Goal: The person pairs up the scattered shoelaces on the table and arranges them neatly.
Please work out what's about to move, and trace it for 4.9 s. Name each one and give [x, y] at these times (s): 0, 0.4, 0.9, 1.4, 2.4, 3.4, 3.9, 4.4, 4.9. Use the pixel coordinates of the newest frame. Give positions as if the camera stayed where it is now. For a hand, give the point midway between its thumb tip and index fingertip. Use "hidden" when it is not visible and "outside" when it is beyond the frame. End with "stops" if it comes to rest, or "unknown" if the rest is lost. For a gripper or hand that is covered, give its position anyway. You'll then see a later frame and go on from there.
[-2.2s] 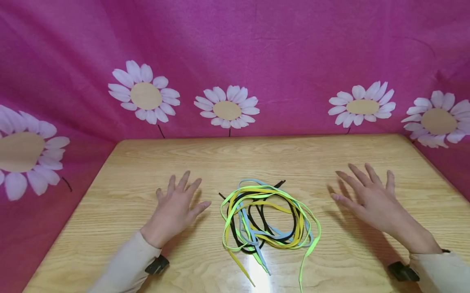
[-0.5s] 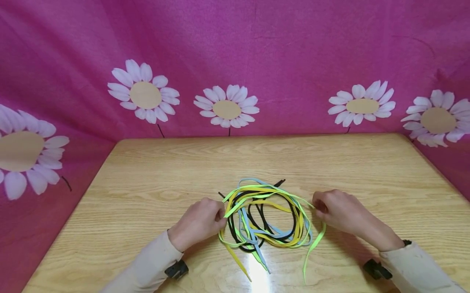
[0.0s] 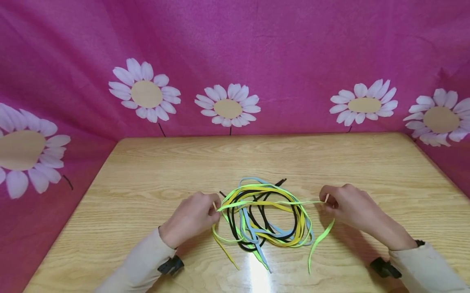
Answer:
neon green shoelace: [257, 203] [257, 206] [260, 206] [264, 200] [275, 187] [275, 173] [271, 164] [269, 159] [266, 157]
left hand: [221, 209] [216, 208] [209, 207] [198, 199] [182, 186] [164, 171] [161, 165] [164, 158] [165, 159]
right hand: [321, 203] [331, 199] [342, 196] [361, 193] [395, 180] [397, 172] [384, 162] [375, 157] [370, 153]

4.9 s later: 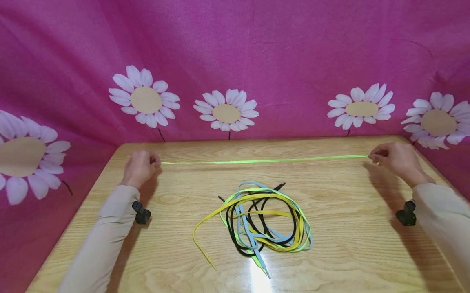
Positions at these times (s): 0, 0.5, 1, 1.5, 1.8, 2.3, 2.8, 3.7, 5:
left hand: [164, 164] [164, 166] [165, 168] [167, 170] [167, 170] [168, 170] [168, 170] [186, 171] [229, 201]
right hand: [368, 156] [362, 159] [361, 163] [361, 165] [361, 165] [363, 166] [363, 166] [356, 164] [302, 245]

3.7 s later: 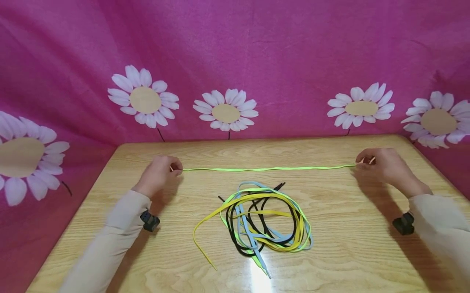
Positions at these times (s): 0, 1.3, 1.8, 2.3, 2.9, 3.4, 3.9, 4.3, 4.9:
neon green shoelace: [276, 192] [276, 192] [276, 193] [270, 201] [266, 196] [270, 192] [277, 181] [283, 170] [284, 169]
left hand: [186, 171] [229, 201] [225, 201] [214, 193] [207, 183] [203, 181] [202, 178] [195, 172] [181, 168]
right hand: [356, 164] [302, 245] [307, 247] [324, 241] [337, 213] [356, 192] [377, 174] [395, 158] [405, 151]

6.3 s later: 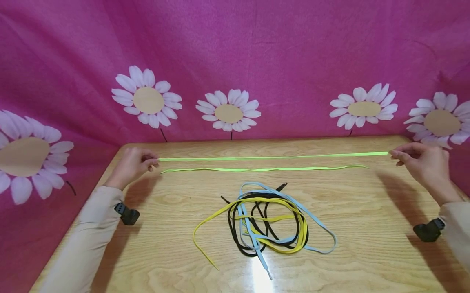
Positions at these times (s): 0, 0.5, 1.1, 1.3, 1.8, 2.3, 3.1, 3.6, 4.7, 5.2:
neon green shoelace: [273, 158] [270, 164] [268, 170] stops
left hand: [164, 160] [166, 166] [169, 170] [170, 171] [172, 171] [173, 169] [172, 169] [182, 163] [243, 184] [246, 187]
right hand: [391, 151] [380, 159] [372, 164] [371, 165] [370, 165] [368, 164] [368, 164] [367, 161] [314, 207] [306, 208]

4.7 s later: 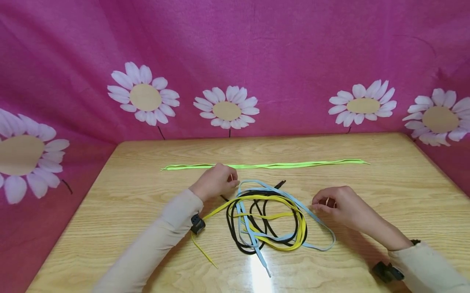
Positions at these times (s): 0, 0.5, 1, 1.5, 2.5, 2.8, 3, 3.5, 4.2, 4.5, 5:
light blue shoelace: [262, 183] [263, 184] [265, 184] [271, 190] [274, 174] [277, 169] [281, 170] [279, 171] [273, 167] [271, 167] [269, 173]
left hand: [241, 182] [244, 185] [243, 185] [238, 184] [213, 168] [207, 168] [201, 169] [182, 166] [167, 165] [165, 164] [168, 173]
right hand: [312, 205] [304, 205] [302, 211] [310, 204] [344, 180] [363, 169] [370, 169] [379, 169] [380, 163] [378, 165] [373, 171]

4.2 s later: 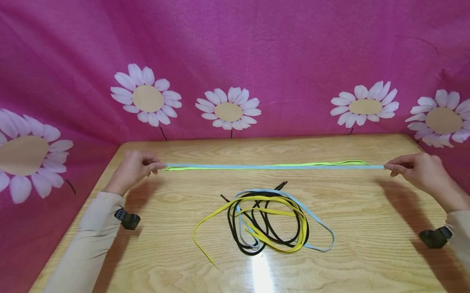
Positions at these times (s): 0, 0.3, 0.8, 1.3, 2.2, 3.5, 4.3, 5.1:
light blue shoelace: [275, 168] [273, 168] [271, 174] stops
left hand: [169, 165] [167, 165] [170, 173] [172, 179] [173, 178] [175, 177] [173, 178] [218, 177]
right hand: [383, 165] [381, 166] [375, 172] [376, 176] [373, 174] [373, 174] [372, 173] [345, 191]

